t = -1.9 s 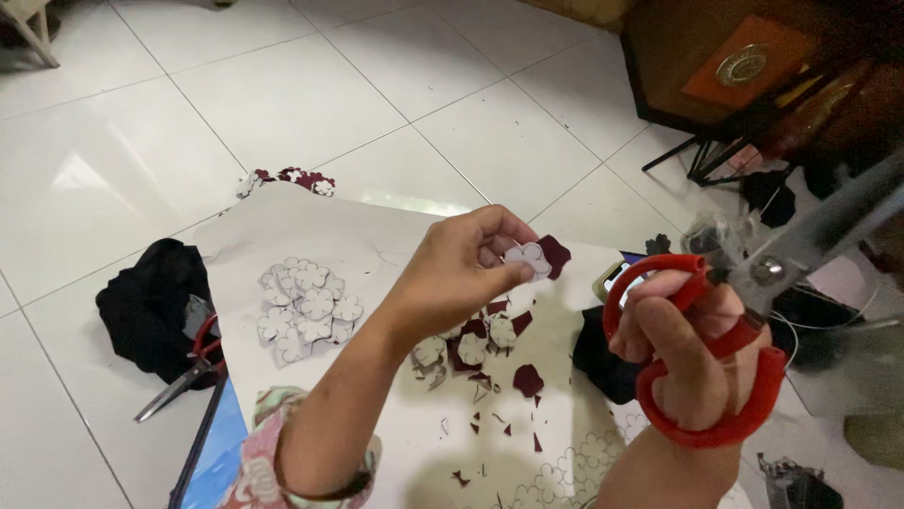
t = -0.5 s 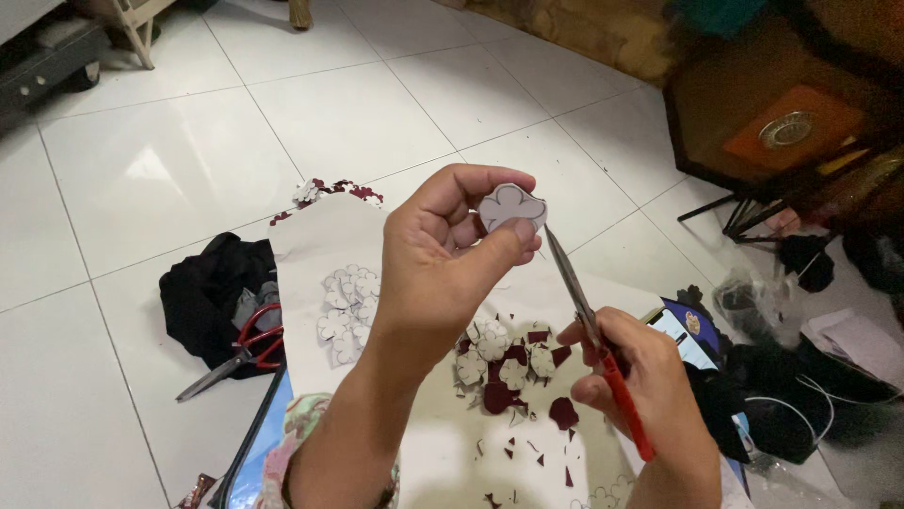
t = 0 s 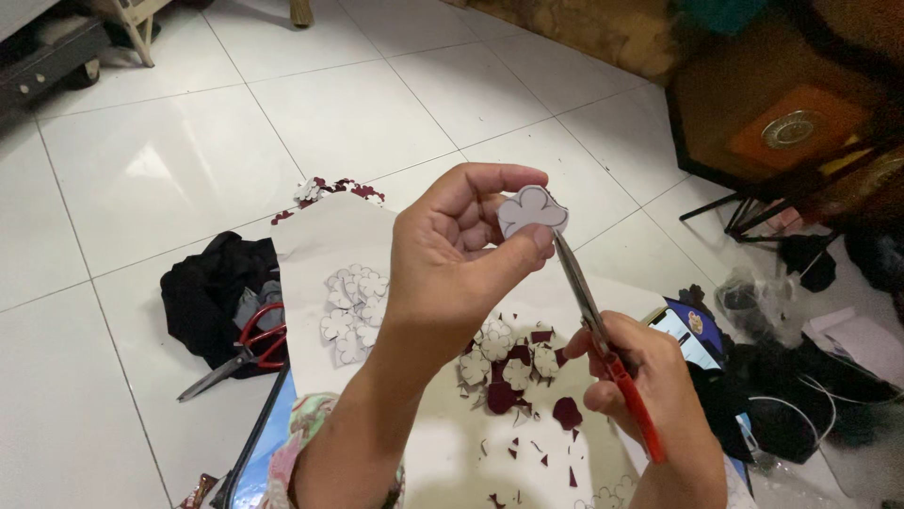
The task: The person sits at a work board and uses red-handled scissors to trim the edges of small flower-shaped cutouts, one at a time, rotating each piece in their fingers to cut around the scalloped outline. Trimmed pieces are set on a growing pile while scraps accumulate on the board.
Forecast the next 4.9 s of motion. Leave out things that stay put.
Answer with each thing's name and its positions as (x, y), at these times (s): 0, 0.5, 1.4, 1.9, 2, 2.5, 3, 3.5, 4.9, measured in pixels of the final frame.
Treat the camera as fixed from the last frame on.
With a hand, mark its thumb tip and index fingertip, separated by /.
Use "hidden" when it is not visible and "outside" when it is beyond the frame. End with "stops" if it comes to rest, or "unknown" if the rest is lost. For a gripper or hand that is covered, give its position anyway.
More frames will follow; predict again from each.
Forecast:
red-handled scissors: (603, 346) (604, 351) (605, 353) (625, 355) (626, 355) (629, 358) (630, 360) (626, 359) (621, 359)
white and maroon flower cutout: (533, 213) (532, 215) (531, 220) (547, 229) (555, 229) (563, 238) (561, 239) (567, 248) (574, 240)
left hand: (541, 236)/(538, 180) (539, 234)/(538, 183) (543, 238)/(536, 193) (546, 246)/(544, 193) (551, 247)/(539, 210) (538, 266)/(564, 231) (542, 267)/(567, 230) (539, 278)/(579, 229) (549, 270)/(585, 216)
right hand: (597, 384)/(583, 358) (615, 397)/(593, 375) (636, 397)/(578, 372) (651, 411)/(603, 359) (646, 411)/(605, 361) (640, 416)/(611, 363) (637, 415)/(610, 364) (618, 419)/(607, 361) (655, 405)/(597, 371)

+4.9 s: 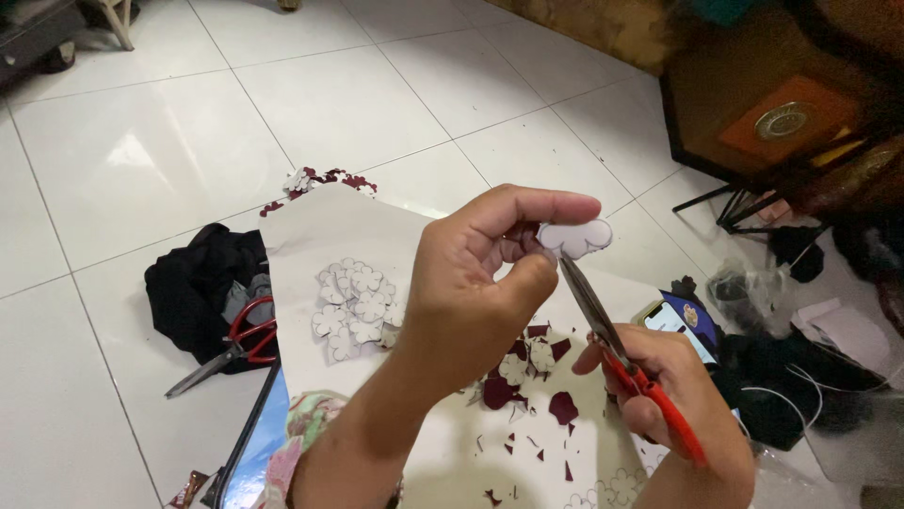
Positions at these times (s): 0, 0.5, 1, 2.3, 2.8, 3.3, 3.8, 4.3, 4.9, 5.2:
red-handled scissors: (617, 353) (613, 350) (612, 347) (611, 349) (611, 348) (614, 349) (694, 313) (746, 341) (754, 327) (741, 325)
white and maroon flower cutout: (573, 235) (573, 225) (573, 222) (581, 232) (589, 238) (589, 237) (619, 256) (641, 327) (641, 315) (645, 325)
left hand: (547, 265)/(584, 210) (546, 253)/(579, 195) (547, 253)/(582, 189) (552, 257)/(601, 200) (555, 255)/(610, 205) (555, 256)/(607, 201) (600, 278)/(605, 189) (650, 347)/(655, 327) (660, 330)/(656, 306) (648, 353)/(690, 305)
right hand: (652, 400)/(592, 365) (641, 402)/(598, 371) (646, 395)/(601, 376) (675, 391)/(602, 384) (678, 361)/(603, 361) (676, 367)/(606, 367) (677, 356)/(622, 320) (660, 346)/(657, 334) (670, 342)/(658, 345) (664, 337)/(649, 327)

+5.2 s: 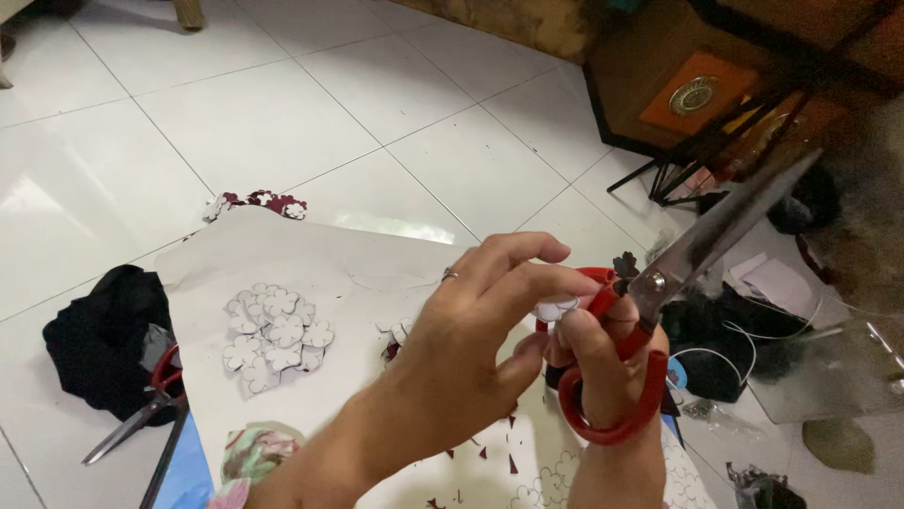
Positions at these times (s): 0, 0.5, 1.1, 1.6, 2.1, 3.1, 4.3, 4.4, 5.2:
red-handled scissors: (648, 294) (631, 294) (634, 302) (637, 310) (604, 296) (541, 321) (533, 326) (534, 327) (550, 329)
white and maroon flower cutout: (557, 308) (549, 318) (535, 307) (531, 316) (507, 278) (498, 265) (492, 267) stops
left hand: (555, 336)/(578, 285) (546, 339)/(569, 297) (535, 314)/(539, 296) (538, 333)/(548, 301) (514, 288)/(513, 272) (514, 275)/(508, 257) (497, 262)/(496, 249) (497, 265)/(496, 249) (495, 270)/(495, 255)
right hand: (582, 317)/(569, 309) (572, 326)/(561, 310) (563, 325)/(568, 304) (566, 319)/(564, 309) (562, 331)/(553, 293) (554, 401)/(529, 302) (558, 366)/(488, 295) (563, 369)/(515, 300) (540, 312)/(519, 339)

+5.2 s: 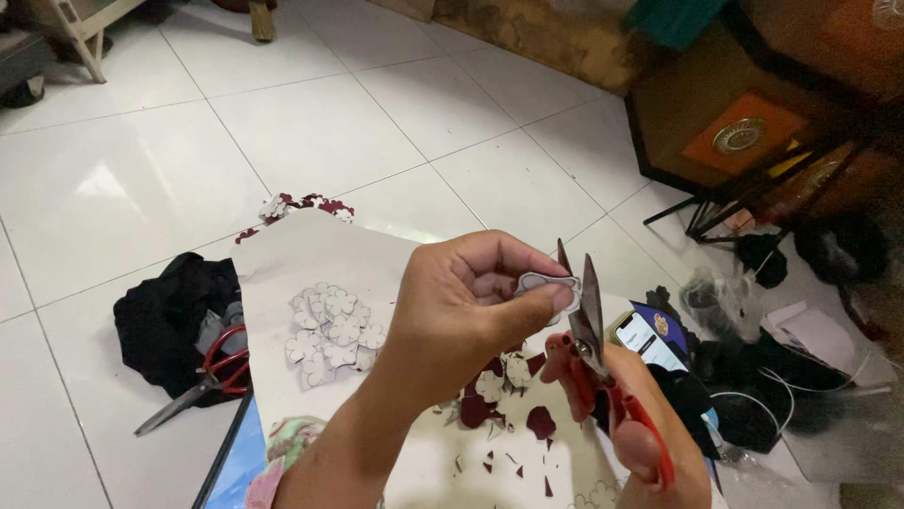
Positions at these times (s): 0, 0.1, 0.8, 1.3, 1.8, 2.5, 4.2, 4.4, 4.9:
red-handled scissors: (592, 356) (593, 358) (599, 359) (624, 329) (704, 344) (762, 341) (760, 388) (763, 399) (770, 412)
white and maroon flower cutout: (551, 293) (552, 295) (548, 293) (537, 282) (568, 338) (550, 305) hidden hidden hidden
left hand: (559, 292)/(557, 278) (559, 295)/(558, 279) (562, 294)/(560, 283) (550, 294)/(569, 269) (575, 348)/(592, 273) (545, 315)/(550, 280) unknown
right hand: (584, 338)/(558, 363) (586, 341)/(559, 365) (604, 356)/(577, 382) (659, 378)/(573, 324) (613, 364)/(613, 325) (677, 348)/(670, 320) (792, 381)/(780, 374) (795, 389)/(785, 381) (807, 408)/(804, 402)

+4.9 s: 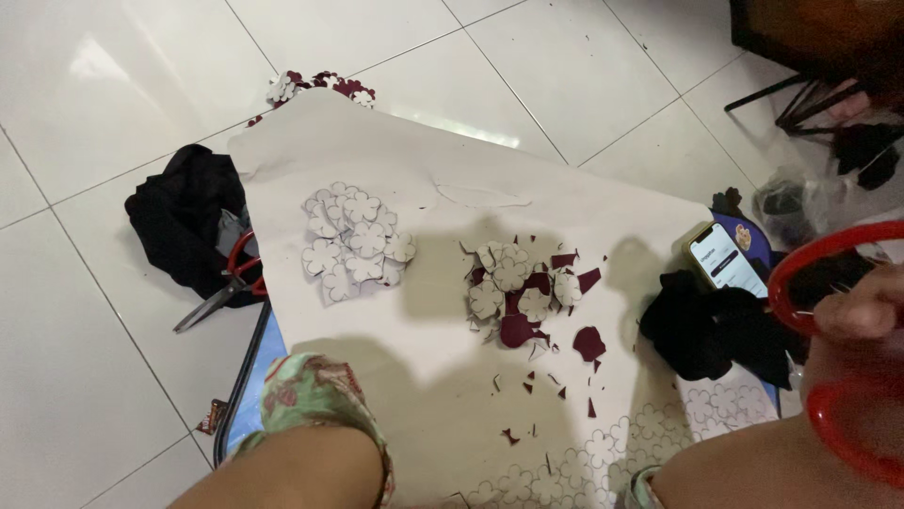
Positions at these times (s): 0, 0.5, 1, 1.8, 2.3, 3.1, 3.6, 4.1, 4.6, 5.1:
red-handled scissors: (869, 346) outside outside (837, 247) (830, 266) (744, 252) (753, 254) (795, 270) (816, 279) (806, 268)
white and maroon flower cutout: hidden hidden hidden (487, 238) (515, 243) (643, 265) (664, 272) (660, 286) (676, 278) (650, 243)
white flower cutout: hidden hidden hidden hidden hidden hidden (589, 265) (521, 359) stops
right hand: outside outside outside (757, 273)/(738, 249) (756, 289)/(734, 266) (671, 276)/(672, 251) (677, 273)/(681, 258) (693, 292)/(688, 267) (700, 286)/(695, 273) (691, 285)/(677, 261)

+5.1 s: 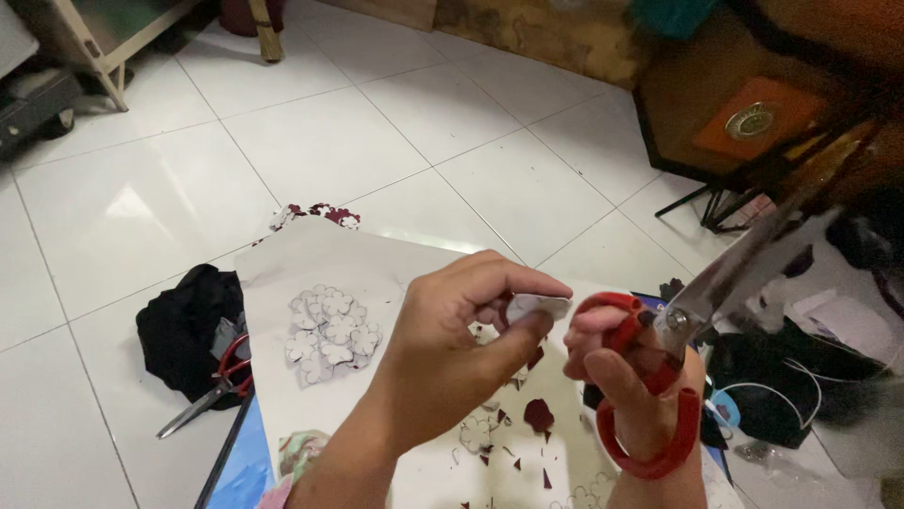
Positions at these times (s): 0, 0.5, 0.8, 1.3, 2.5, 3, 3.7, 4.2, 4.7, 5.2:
red-handled scissors: (674, 325) (701, 337) (698, 336) (613, 328) (560, 341) (562, 343) (560, 344) (558, 346) (561, 344) (557, 352)
white and maroon flower cutout: (538, 308) (575, 342) (587, 340) (495, 235) (483, 221) (488, 217) (487, 219) (485, 222) (484, 224) (486, 230)
left hand: (548, 320)/(561, 297) (569, 352)/(562, 330) (559, 345)/(570, 334) (495, 253)/(496, 215) (485, 246)/(481, 193) (489, 245)/(487, 187) (486, 248)/(484, 184) (485, 253)/(487, 186) (484, 254)/(489, 186) (486, 261)/(493, 192)
right hand: (594, 345)/(587, 329) (615, 345)/(611, 348) (614, 343)/(606, 347) (610, 354)/(572, 335) (549, 372)/(542, 357) (558, 376)/(545, 363) (565, 382)/(546, 363) (570, 383)/(534, 349) (546, 328)/(535, 352) (575, 371)/(526, 357)

